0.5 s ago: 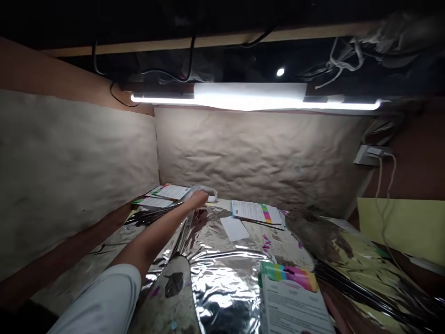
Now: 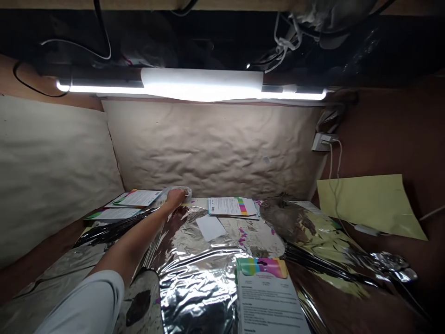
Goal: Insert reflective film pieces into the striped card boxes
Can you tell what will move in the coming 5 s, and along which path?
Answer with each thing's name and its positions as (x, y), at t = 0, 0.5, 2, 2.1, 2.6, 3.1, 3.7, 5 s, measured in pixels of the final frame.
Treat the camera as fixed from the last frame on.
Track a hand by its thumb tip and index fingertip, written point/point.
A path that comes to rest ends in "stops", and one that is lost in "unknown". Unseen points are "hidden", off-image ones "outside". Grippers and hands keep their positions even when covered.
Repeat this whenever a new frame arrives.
stack of rainbow-striped cards: (268, 299) (268, 299) (271, 313) (267, 310) (261, 309) (247, 302) (256, 294) (250, 296)
white paper strip: (186, 196) (223, 190) hidden (319, 298) (319, 310) (319, 280) hidden hidden
left hand: (189, 195)/(187, 190) (232, 206)/(233, 203) outside/(277, 315) outside/(276, 313) (259, 318)/(247, 275) (250, 301)/(240, 281) (254, 299)/(239, 273) (254, 308)/(248, 287)

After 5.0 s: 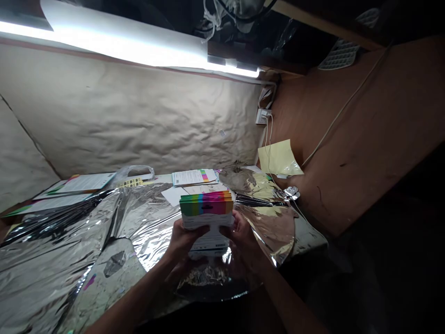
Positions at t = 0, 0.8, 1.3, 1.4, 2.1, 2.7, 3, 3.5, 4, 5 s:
stack of rainbow-striped cards: (207, 224) (216, 231) (217, 232) (225, 228) (213, 237) (198, 228) (195, 208) (190, 209) (191, 206) (154, 207)
white paper strip: hidden hidden hidden (193, 215) (195, 223) (197, 229) (195, 215) (188, 213) (191, 212) (178, 197)
left hand: (209, 228)/(206, 220) (216, 238)/(215, 228) (214, 240)/(211, 224) (195, 225)/(187, 211) (199, 228)/(206, 236) (192, 221)/(193, 219) (190, 208)/(191, 206) (185, 207)/(186, 207) (186, 206)/(186, 205) (152, 202)/(136, 195)
right hand: (221, 232)/(222, 214) (220, 239)/(217, 229) (221, 241)/(220, 224) (230, 234)/(229, 221) (220, 230)/(216, 226) (201, 222)/(200, 220) (198, 210)/(196, 204) (191, 210)/(190, 208) (194, 207)/(194, 203) (181, 201)/(183, 200)

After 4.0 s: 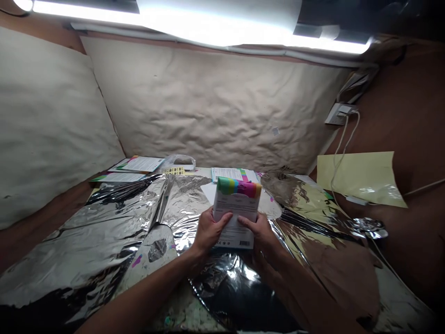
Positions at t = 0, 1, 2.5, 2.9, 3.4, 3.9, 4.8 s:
stack of rainbow-striped cards: (235, 213) (193, 201) (206, 224) (207, 222) stops
white paper strip: (235, 221) (216, 196) (215, 218) (220, 221) (245, 210) (221, 212) hidden
left hand: (231, 213)/(228, 210) (194, 197)/(179, 185) (215, 210)/(214, 213) (217, 213)/(219, 217) (221, 208)/(221, 212) (217, 210)/(220, 212) (201, 206)/(198, 191)
right hand: (241, 218)/(238, 211) (220, 201)/(221, 200) (222, 209)/(219, 208) (219, 211)/(218, 214) (242, 197)/(244, 200) (243, 196)/(242, 198) (248, 192)/(251, 195)

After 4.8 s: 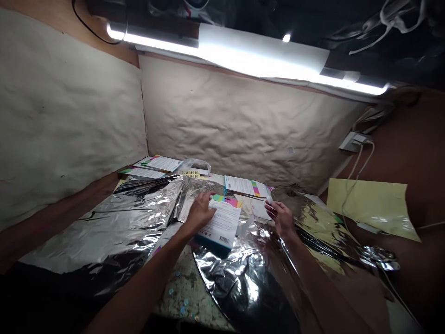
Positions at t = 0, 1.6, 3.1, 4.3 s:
stack of rainbow-striped cards: (220, 222) (217, 219) (235, 214) (238, 210)
small piece of white tape: (269, 196) (187, 202) hidden (203, 214)
left hand: (218, 209)/(215, 195) (211, 213)/(205, 206) (229, 212)/(227, 206) (235, 216)/(232, 210)
right hand: (264, 202)/(265, 205) (229, 218)/(234, 210) (255, 219)/(242, 215) (242, 222)/(240, 212)

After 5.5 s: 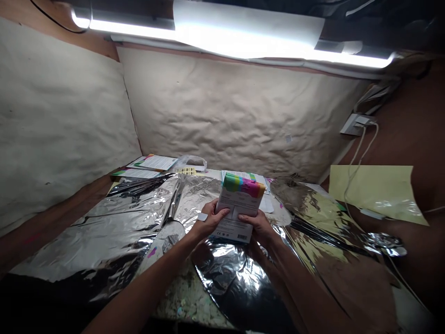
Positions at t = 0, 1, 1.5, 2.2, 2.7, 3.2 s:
stack of rainbow-striped cards: (238, 209) (234, 199) (233, 195) (226, 202) stops
white paper strip: (234, 214) hidden hidden (230, 208) (226, 208) (226, 206)
right hand: (239, 217)/(237, 208) (214, 214)/(210, 211) (198, 216)/(200, 218) (237, 198)/(238, 201) (226, 202)/(227, 204) (230, 200)/(249, 187)

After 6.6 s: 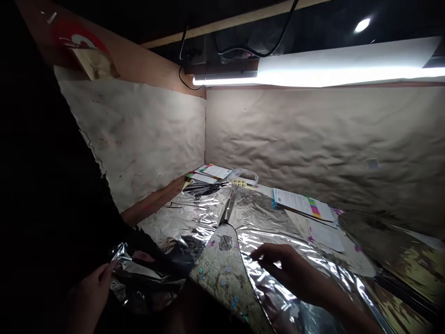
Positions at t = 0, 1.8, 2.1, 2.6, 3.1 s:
large reflective film sheet: hidden (294, 269) (296, 278) (277, 263) (298, 278)
right hand: (259, 261)/(251, 262) outside outside outside unknown

